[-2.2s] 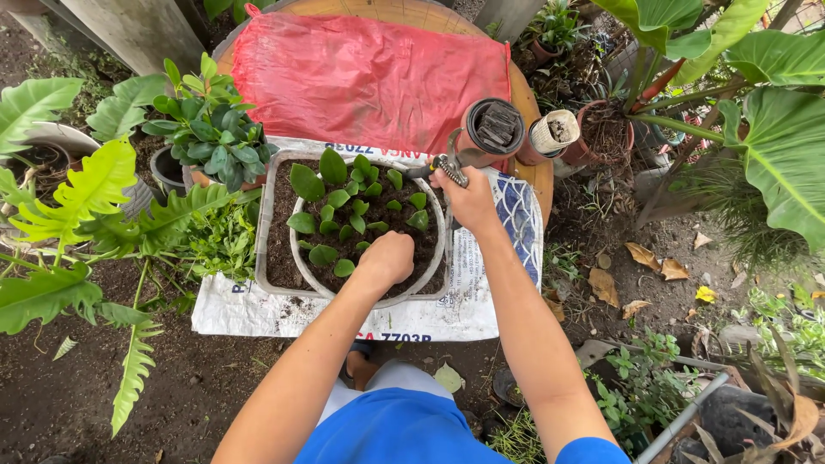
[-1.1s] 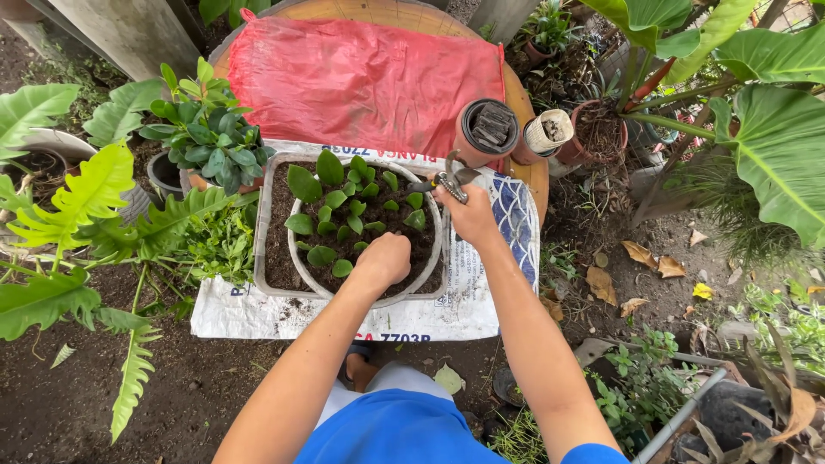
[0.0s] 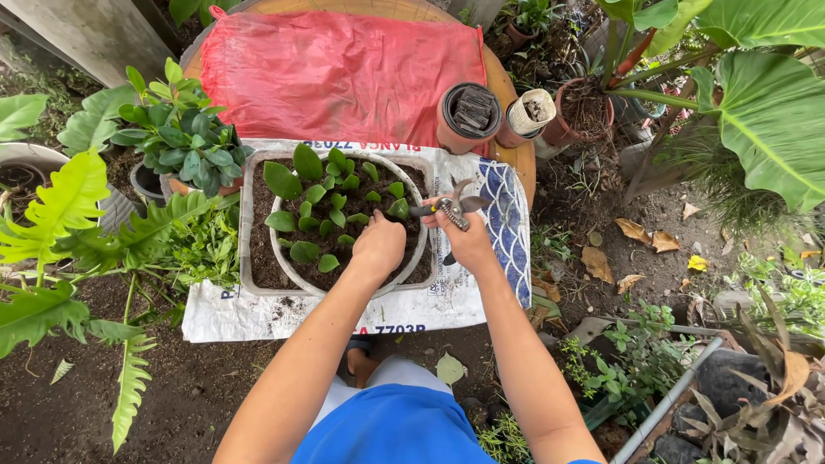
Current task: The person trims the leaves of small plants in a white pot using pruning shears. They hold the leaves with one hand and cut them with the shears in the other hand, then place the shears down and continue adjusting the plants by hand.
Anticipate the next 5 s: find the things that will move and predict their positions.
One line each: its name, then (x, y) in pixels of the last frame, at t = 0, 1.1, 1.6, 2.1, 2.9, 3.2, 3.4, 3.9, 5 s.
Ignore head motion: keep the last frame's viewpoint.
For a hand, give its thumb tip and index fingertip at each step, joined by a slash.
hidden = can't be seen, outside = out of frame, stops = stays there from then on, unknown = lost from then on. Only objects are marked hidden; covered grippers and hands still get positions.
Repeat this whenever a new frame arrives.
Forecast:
pruning shears with black handles: (451, 211) (428, 192) (429, 196) (454, 194) (475, 203) (502, 239) (483, 249) (456, 232) (430, 239)
left hand: (390, 241)/(388, 232) (384, 251)/(386, 243) (385, 237)/(375, 215) (386, 244)/(381, 230) (247, 229)/(257, 216) (284, 270)/(274, 257) (289, 270)/(282, 263) (294, 273)/(286, 265) (266, 227)/(278, 216)
right hand: (438, 210)/(429, 205) (416, 194)/(408, 191) (418, 199)/(410, 190) (435, 199)/(427, 189) (463, 207)/(456, 198) (503, 232)/(490, 234) (476, 246)/(473, 254) (446, 235)/(472, 244) (433, 223)/(435, 205)

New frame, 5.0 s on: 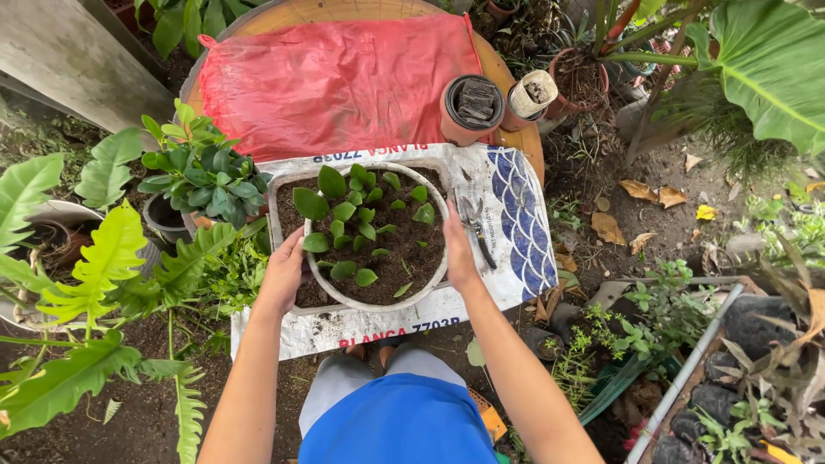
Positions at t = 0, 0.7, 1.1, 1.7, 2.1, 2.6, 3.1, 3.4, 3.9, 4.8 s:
left hand: (302, 239)/(310, 228) (299, 237)/(314, 234) (310, 244)/(311, 230) (296, 244)/(303, 231) (301, 246)/(309, 235) (283, 239)/(275, 228) (412, 238)/(419, 229) (414, 236)/(414, 239) (413, 237)/(411, 242) (398, 234)/(400, 237)
right hand: (466, 213)/(463, 195) (463, 220)/(458, 207) (439, 237)/(438, 230) (440, 229)/(440, 223) (439, 234)/(438, 232) (441, 237)/(442, 223) (418, 252)/(425, 235) (424, 245)/(424, 232) (426, 243)/(420, 230) (432, 251)/(426, 242)

